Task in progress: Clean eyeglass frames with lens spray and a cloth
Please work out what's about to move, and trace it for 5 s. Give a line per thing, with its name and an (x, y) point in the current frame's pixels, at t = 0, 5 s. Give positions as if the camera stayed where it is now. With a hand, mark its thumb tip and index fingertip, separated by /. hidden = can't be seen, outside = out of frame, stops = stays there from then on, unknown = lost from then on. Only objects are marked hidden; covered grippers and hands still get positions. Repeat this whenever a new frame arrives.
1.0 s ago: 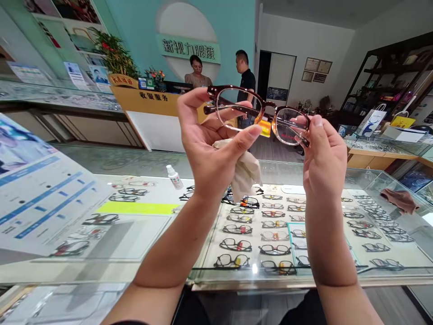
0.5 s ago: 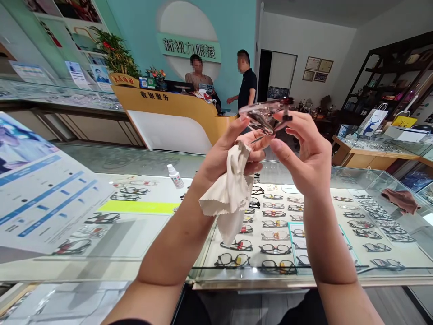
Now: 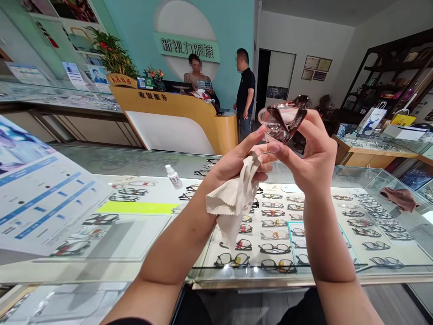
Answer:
tortoiseshell eyeglasses: (283, 119) (245, 175)
beige cleaning cloth: (234, 196) (199, 187)
left hand: (268, 125)/(280, 147) (191, 97)/(193, 98)
right hand: (270, 141)/(269, 118) (273, 171)/(268, 166)

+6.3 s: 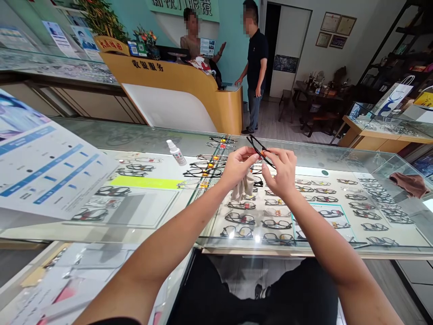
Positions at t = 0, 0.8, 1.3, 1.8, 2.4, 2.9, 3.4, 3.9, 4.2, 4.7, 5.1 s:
black eyeglasses: (260, 151) (254, 148) (265, 158) (267, 160) (263, 163) (263, 162) (263, 158) (263, 157) (267, 156) (271, 150) (280, 143)
beige cleaning cloth: (244, 185) (241, 173) hidden hidden (236, 170) (236, 171) (243, 179) (243, 181) (244, 180) (241, 173) (239, 174)
left hand: (262, 154)/(258, 154) (252, 154)/(249, 156) (256, 160)/(260, 160) (255, 159)/(258, 156) (231, 134)/(232, 138) (231, 133)/(234, 135) (256, 152)/(255, 150) (258, 155)/(256, 155) (256, 152)/(254, 152) (244, 143)/(241, 143) (237, 146)/(237, 143)
right hand: (262, 163)/(259, 153) (261, 157)/(257, 169) (263, 153)/(264, 161) (264, 158)/(266, 161) (263, 165)/(266, 167) (265, 163)/(265, 162) (266, 156)/(265, 160) (265, 157)/(264, 161) (268, 156)/(270, 159) (270, 157)/(271, 155) (280, 149)/(283, 150)

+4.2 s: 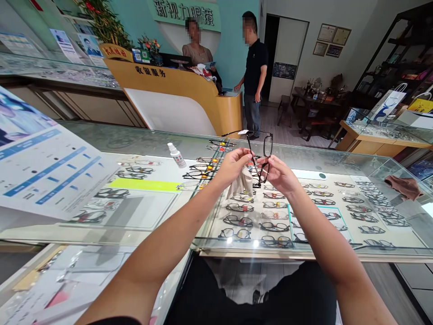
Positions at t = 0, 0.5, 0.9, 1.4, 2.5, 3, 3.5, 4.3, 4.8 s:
black eyeglasses: (264, 159) (268, 153) (276, 146) (282, 145) (285, 152) (281, 154) (282, 154) (279, 154) (264, 163)
beige cleaning cloth: (242, 182) (239, 175) (238, 176) (207, 160) (233, 170) (250, 185) (246, 187) (244, 189) (237, 189)
small white spray bottle: (177, 155) (177, 155) (177, 155) hidden (243, 150) (242, 169) (247, 162) (245, 159) (240, 159)
left hand: (254, 155)/(252, 155) (242, 146)/(240, 147) (236, 149)/(236, 146) (177, 138)/(161, 139) (234, 131)/(235, 140) (252, 148)/(246, 159) (252, 150)/(245, 151) (251, 158)/(251, 161) (250, 148)/(245, 164)
right hand: (265, 158)/(267, 162) (267, 159)/(268, 158) (277, 152)/(280, 153) (283, 147)/(287, 151) (277, 149)/(286, 155) (275, 150)/(282, 157) (275, 150)/(282, 157) (273, 151)/(280, 158) (261, 163)/(269, 167)

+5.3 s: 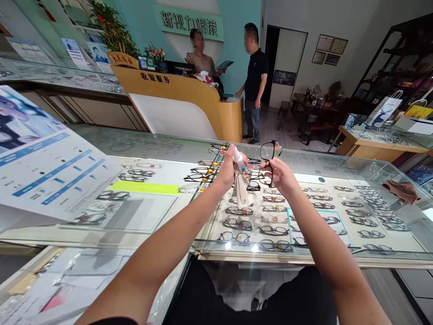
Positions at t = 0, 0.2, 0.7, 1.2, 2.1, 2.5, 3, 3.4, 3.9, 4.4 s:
beige cleaning cloth: (240, 188) (239, 192) (219, 168) (209, 170) (193, 173) (208, 172) (236, 171) (252, 176) (253, 177) (257, 177)
small white spray bottle: (239, 162) (243, 163) (192, 142) (189, 146) (184, 151) (185, 155) stops
left hand: (231, 140)/(244, 163) (254, 157)/(250, 170) (188, 129)/(195, 140) unknown

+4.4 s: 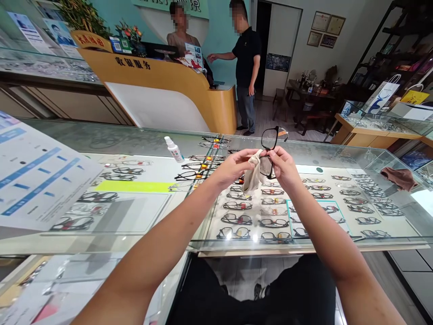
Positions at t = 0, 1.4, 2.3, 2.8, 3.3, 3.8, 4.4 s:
black eyeglasses: (269, 151) (264, 151) (265, 149) (264, 146) stops
beige cleaning cloth: (255, 171) (250, 176) (251, 175) (252, 177) (251, 177) (246, 179) (247, 175)
left hand: (258, 165)/(260, 152) (265, 162)/(259, 163) (261, 164)/(258, 161) (261, 166)/(261, 164) (263, 164)/(258, 167) (257, 152)/(250, 167) (263, 157)/(252, 163)
right hand: (269, 150)/(271, 156) (294, 162)/(307, 159) stops

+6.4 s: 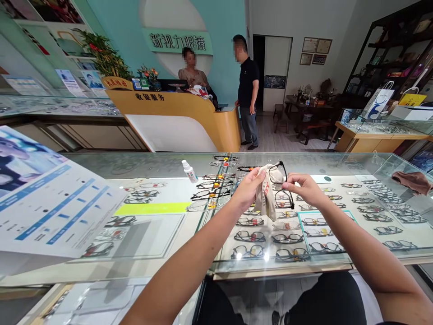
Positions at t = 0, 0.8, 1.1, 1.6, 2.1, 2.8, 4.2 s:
black eyeglasses: (281, 185) (278, 198) (279, 198) (282, 196) (294, 182) (291, 183) (292, 174)
beige cleaning cloth: (267, 192) (264, 200) (267, 193) (270, 191) (273, 194) (272, 183) (285, 220)
left hand: (270, 170)/(269, 171) (275, 175)/(270, 187) (285, 191)/(271, 185) (282, 188)/(273, 183) (265, 164)/(271, 177) (263, 167)/(269, 170) (263, 176)/(258, 193)
right hand: (281, 184)/(286, 190) (274, 198)/(275, 204) (276, 195)/(276, 203) (278, 192)/(278, 200) (295, 176)/(293, 184) (277, 184)/(282, 188) (288, 181)/(288, 184)

